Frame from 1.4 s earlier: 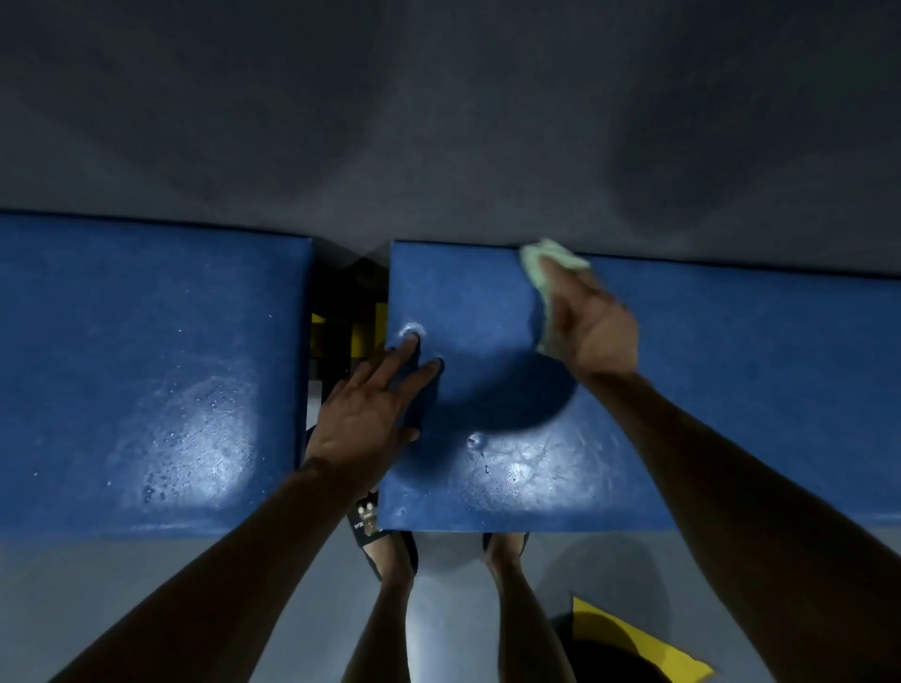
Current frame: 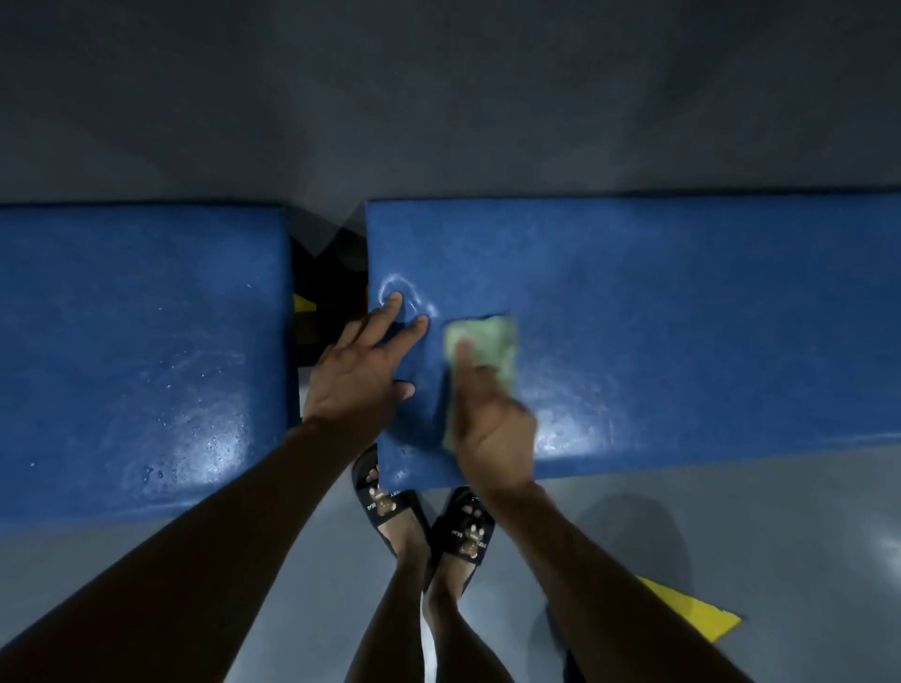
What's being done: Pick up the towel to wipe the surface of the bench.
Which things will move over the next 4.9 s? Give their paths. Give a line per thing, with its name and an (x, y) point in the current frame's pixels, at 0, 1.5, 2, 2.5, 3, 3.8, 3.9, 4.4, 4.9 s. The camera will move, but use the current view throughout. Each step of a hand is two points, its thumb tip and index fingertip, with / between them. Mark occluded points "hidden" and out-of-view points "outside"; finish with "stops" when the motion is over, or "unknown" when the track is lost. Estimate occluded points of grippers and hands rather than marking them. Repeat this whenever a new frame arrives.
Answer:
light green towel: (481, 352) (610, 393) (381, 450) (373, 437) (386, 261) (432, 223) (529, 222) (541, 371) (492, 429)
left hand: (414, 381)/(420, 305) (336, 465)/(348, 419) (305, 435)/(319, 400) (274, 405)/(301, 376) (284, 376)/(314, 345) (276, 348)/(310, 320) (285, 351)/(318, 326) (352, 371)/(377, 347) (372, 427)/(391, 395)
right hand: (468, 390)/(468, 341) (599, 411)/(609, 372) (408, 493)/(363, 463) (387, 468)/(362, 443) (404, 313)/(367, 267) (435, 254)/(420, 202) (518, 246)/(531, 197) (551, 411)/(536, 365) (527, 478)/(490, 429)

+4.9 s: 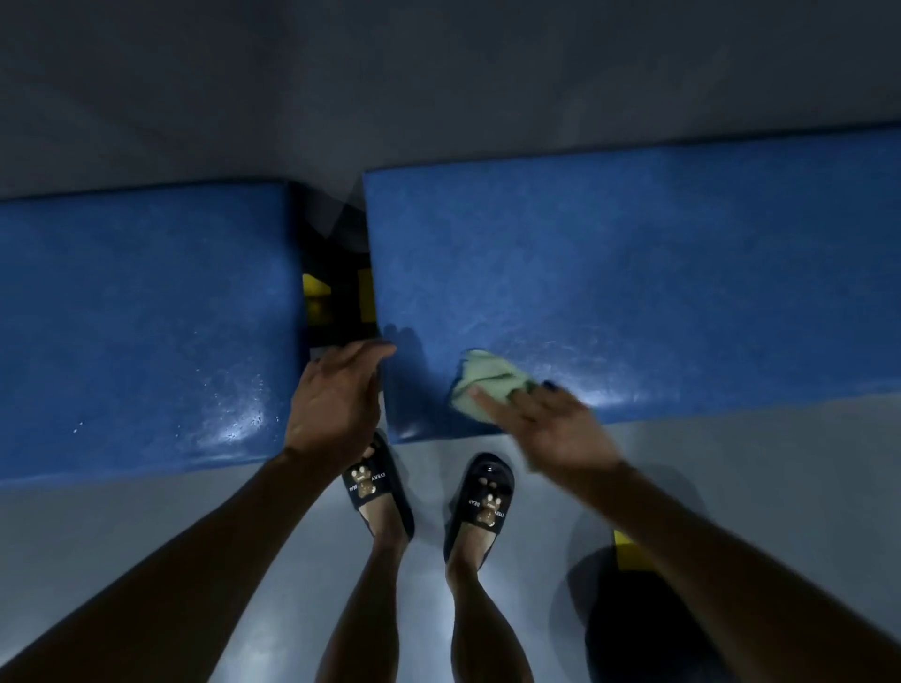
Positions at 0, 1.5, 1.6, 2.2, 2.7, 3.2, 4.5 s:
light green towel: (487, 380) (358, 326) (356, 375) (278, 443) (201, 410) (231, 414) (62, 423)
left hand: (370, 376)/(389, 350) (199, 393)/(228, 358) (189, 397)/(223, 367) (102, 440)/(131, 404) (89, 447)/(117, 405) (34, 482)/(68, 437) outside
right hand: (523, 426)/(483, 379) (364, 366)/(346, 332) (364, 409)/(336, 382) (291, 415)/(315, 389) (189, 454)/(186, 404) (197, 452)/(201, 398) (44, 475)/(33, 424)

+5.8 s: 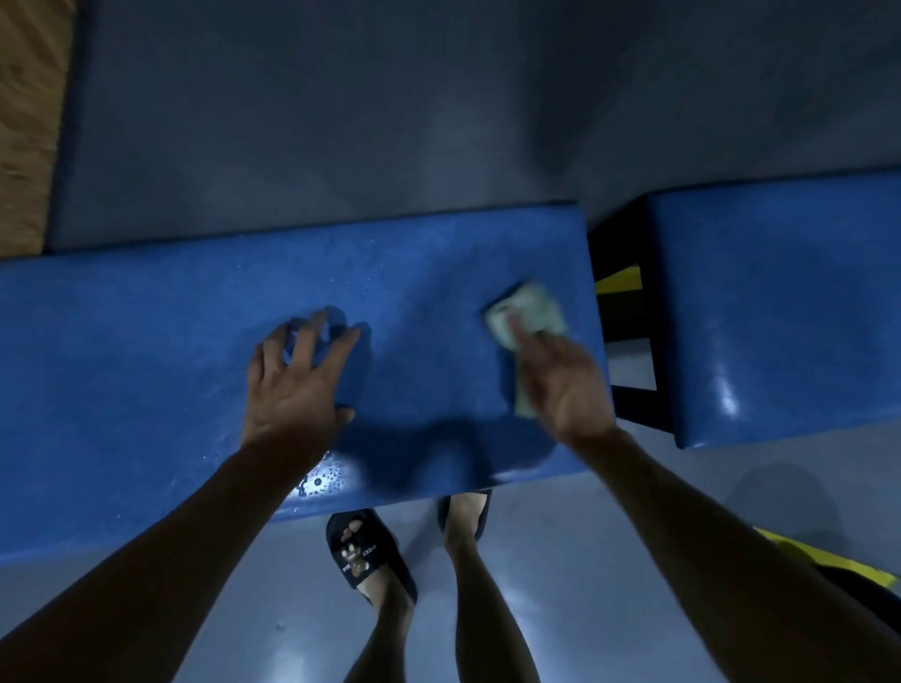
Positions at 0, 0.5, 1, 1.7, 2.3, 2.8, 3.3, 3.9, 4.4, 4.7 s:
light green towel: (525, 321) (585, 302) (550, 323) (569, 223) (546, 213) (528, 217) (578, 230) (563, 224) (397, 239) (458, 226)
left hand: (347, 419)/(349, 328) (353, 428)/(356, 325) (349, 426)/(358, 324) (349, 422)/(354, 321) (355, 411)/(354, 312) (349, 420)/(354, 317) (352, 422)/(353, 315) (349, 418)/(354, 319) (323, 423)/(318, 326) (188, 439)/(170, 343)
right hand: (526, 361)/(516, 313) (566, 319)/(581, 276) (540, 357)/(538, 313) (565, 237)/(575, 200) (557, 227)/(543, 202) (542, 228)/(530, 205) (586, 228)/(594, 215) (567, 244)/(579, 205) (405, 268)/(403, 232) (434, 238)/(470, 209)

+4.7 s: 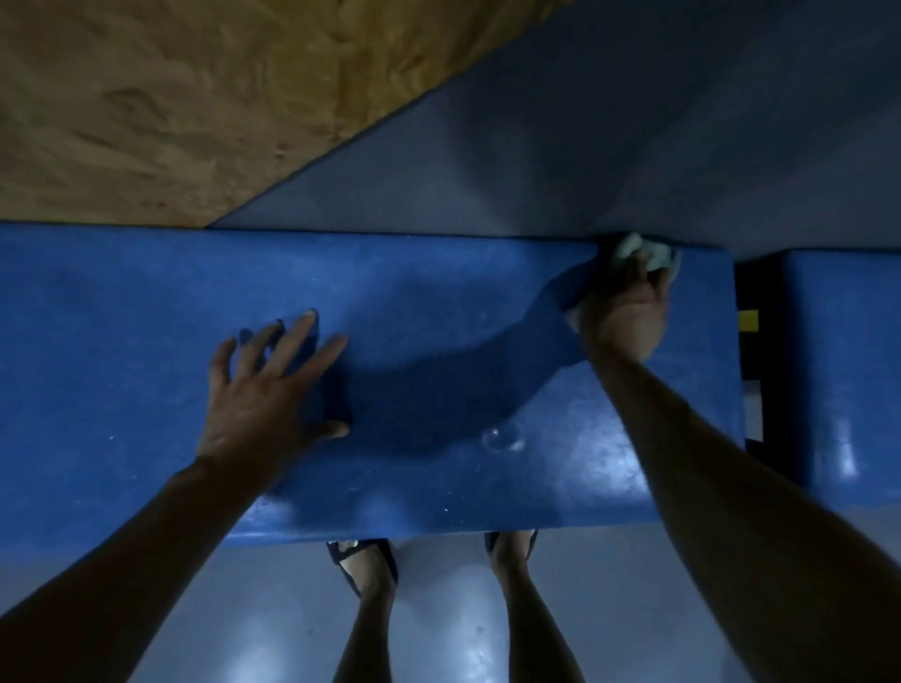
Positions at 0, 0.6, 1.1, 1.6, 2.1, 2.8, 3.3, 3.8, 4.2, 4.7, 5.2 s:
light green towel: (641, 260) (531, 255) (375, 265) (375, 343) (437, 381) (416, 459) (425, 499) (669, 457) (548, 448) (359, 466) (480, 445)
left hand: (339, 441)/(334, 339) (341, 437)/(333, 345) (339, 437)/(331, 348) (340, 425)/(333, 340) (346, 424)/(335, 337) (348, 420)/(337, 337) (328, 486)/(335, 431) (320, 520)/(326, 460) (245, 530)/(252, 465) (158, 514)/(171, 456) (74, 492)/(96, 433)
right hand: (625, 270)/(644, 244) (536, 278)/(532, 247) (390, 311)/(379, 266) (355, 402)/(362, 342) (421, 435)/(433, 376) (433, 515)/(416, 457) (413, 554)/(417, 491) (626, 485)/(665, 446) (556, 501)/(554, 444) (319, 511)/(358, 453) (449, 484)/(489, 437)

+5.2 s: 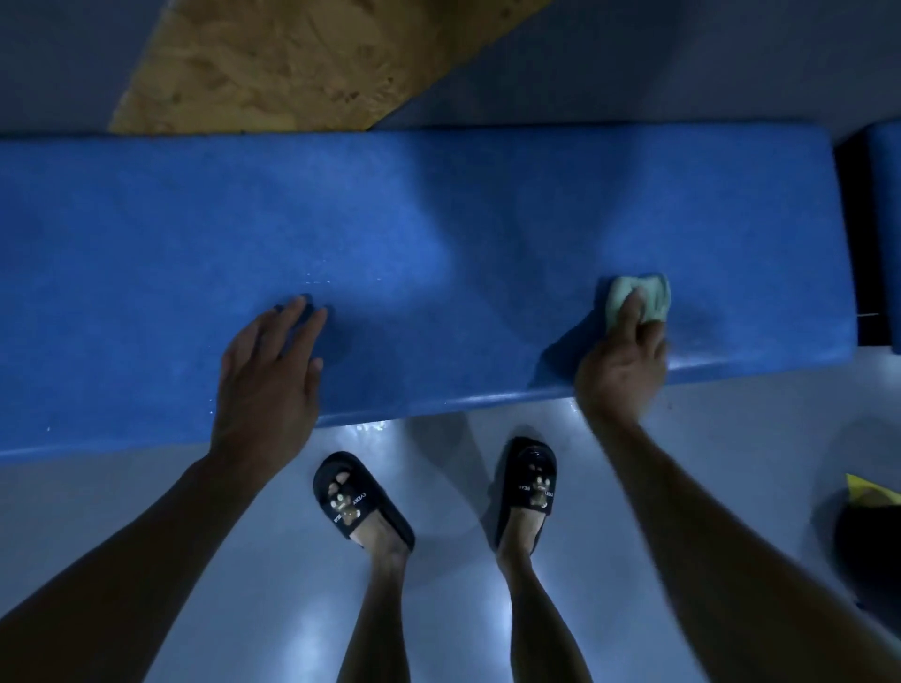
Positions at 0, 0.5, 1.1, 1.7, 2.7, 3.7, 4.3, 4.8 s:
light green towel: (638, 303) (482, 316) (500, 280) (412, 271) (581, 154) (431, 167) (371, 150) (484, 153)
left hand: (310, 356)/(311, 311) (284, 345)/(282, 296) (289, 353)/(291, 302) (288, 348)/(289, 297) (292, 342)/(293, 257) (297, 338)/(296, 249) (295, 340)/(296, 257) (178, 320)/(171, 237)
right hand: (612, 341)/(642, 298) (491, 365)/(489, 311) (511, 322)/(508, 280) (440, 306)/(412, 274) (560, 179)/(567, 156) (463, 201)/(432, 166) (345, 194)/(356, 148) (460, 170)/(478, 149)

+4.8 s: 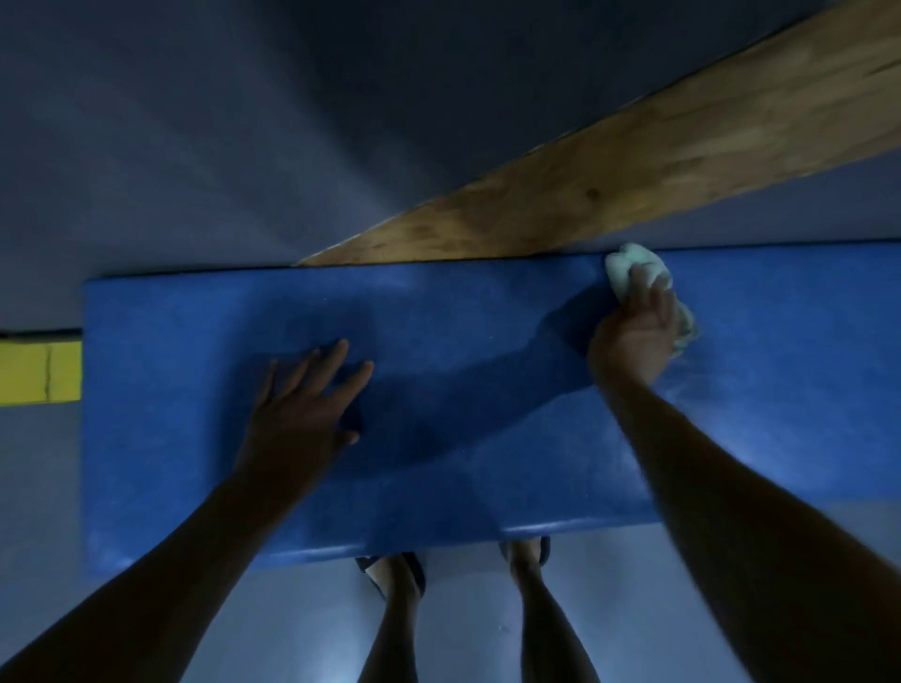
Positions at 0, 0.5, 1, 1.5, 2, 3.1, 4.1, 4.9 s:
light green towel: (646, 286) (477, 289) (383, 334) (430, 378) (469, 379) (618, 460) (524, 494) (552, 465)
left hand: (358, 438)/(359, 364) (354, 443)/(361, 367) (361, 428)/(370, 357) (357, 432)/(364, 357) (356, 434)/(365, 362) (370, 461)/(389, 411) (296, 537)/(324, 479) (175, 532)/(202, 469)
right hand: (627, 305)/(631, 275) (505, 327)/(484, 289) (426, 382)/(387, 337) (436, 436)/(422, 383) (446, 431)/(467, 384) (577, 492)/(608, 451) (556, 540)/(534, 496) (532, 503)/(555, 463)

